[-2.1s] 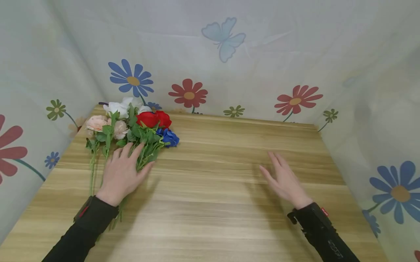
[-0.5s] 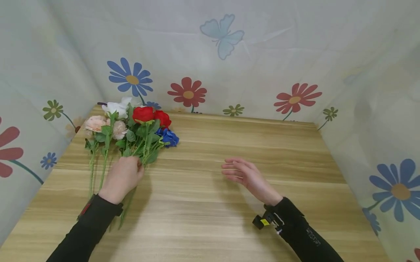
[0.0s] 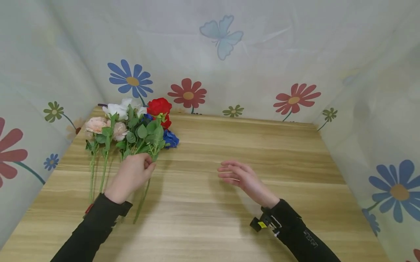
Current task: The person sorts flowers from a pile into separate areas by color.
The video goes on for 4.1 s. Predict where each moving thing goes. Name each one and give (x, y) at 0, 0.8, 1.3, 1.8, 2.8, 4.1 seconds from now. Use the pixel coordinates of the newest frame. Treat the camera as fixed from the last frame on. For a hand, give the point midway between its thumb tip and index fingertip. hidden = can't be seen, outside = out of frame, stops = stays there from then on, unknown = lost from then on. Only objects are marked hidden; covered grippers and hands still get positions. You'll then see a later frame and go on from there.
red rose: (155, 137) (187, 138) (202, 138) (205, 139) (229, 140) (307, 143)
left hand: (160, 164) (194, 160) (209, 161) (211, 161) (207, 159) (176, 155)
right hand: (227, 164) (214, 175) (207, 184) (209, 186) (231, 183) (306, 182)

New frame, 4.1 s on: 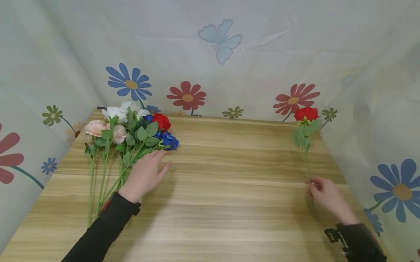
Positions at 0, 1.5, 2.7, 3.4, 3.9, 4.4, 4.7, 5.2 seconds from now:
red rose: (306, 143) (300, 153) stops
left hand: (176, 157) (170, 157) (144, 163) (144, 176) (142, 180) (140, 178) (144, 176) (149, 169)
right hand: (307, 182) (312, 183) (262, 162) (245, 168) (244, 170) (244, 171) stops

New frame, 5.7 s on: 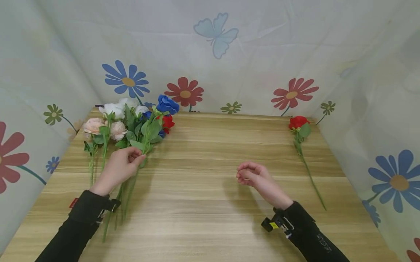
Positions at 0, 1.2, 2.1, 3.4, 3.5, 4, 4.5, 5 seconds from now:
blue rose: (152, 133) (183, 117) (204, 121) (230, 129) (233, 130) (254, 131) (273, 134) (272, 141)
left hand: (150, 156) (190, 138) (212, 142) (195, 146) (191, 147) (175, 150) (171, 150) (171, 149)
right hand: (241, 170) (226, 170) (211, 171) (239, 171) (243, 171) (266, 170) (286, 170) (284, 176)

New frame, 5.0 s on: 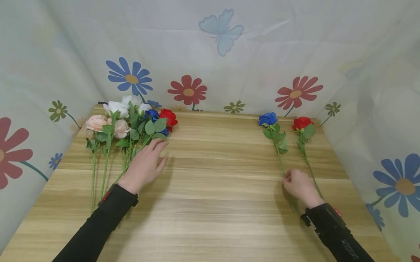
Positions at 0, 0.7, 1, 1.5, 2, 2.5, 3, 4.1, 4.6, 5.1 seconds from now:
white rose: (110, 137) (110, 137) (110, 137) (110, 137) (110, 137) (110, 137) (110, 137) (109, 136) (108, 126) (136, 117)
left hand: (173, 148) (172, 149) (172, 149) (172, 151) (165, 154) (144, 155) (116, 157) (112, 167) (115, 163) (145, 149)
right hand: (287, 177) (281, 177) (278, 176) (276, 168) (257, 162) (230, 159) (210, 158) (204, 163) (205, 164) (208, 161)

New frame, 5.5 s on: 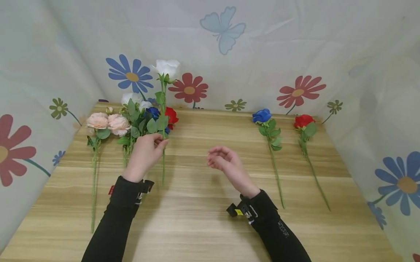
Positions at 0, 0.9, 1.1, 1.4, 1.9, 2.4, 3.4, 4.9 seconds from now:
white rose: (163, 107) (186, 106) (188, 108) (190, 111) (193, 113) (194, 116) (221, 125) (231, 137)
left hand: (173, 142) (197, 143) (201, 146) (203, 147) (206, 150) (206, 150) (195, 142) (196, 147)
right hand: (213, 154) (208, 161) (205, 164) (201, 167) (200, 170) (201, 172) (222, 170) (233, 171)

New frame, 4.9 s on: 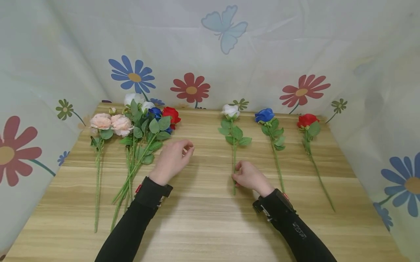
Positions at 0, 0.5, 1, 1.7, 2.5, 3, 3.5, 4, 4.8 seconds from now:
red rose: (156, 134) (156, 134) (156, 134) (156, 134) (156, 134) (156, 134) (156, 134) (156, 134) (164, 123)
left hand: (198, 147) (197, 147) (198, 147) (197, 148) (160, 149) (144, 158) (146, 163) (145, 163) (155, 152)
right hand: (236, 171) (234, 171) (232, 171) (229, 162) (218, 163) (214, 166) (214, 167) (213, 166) (215, 163)

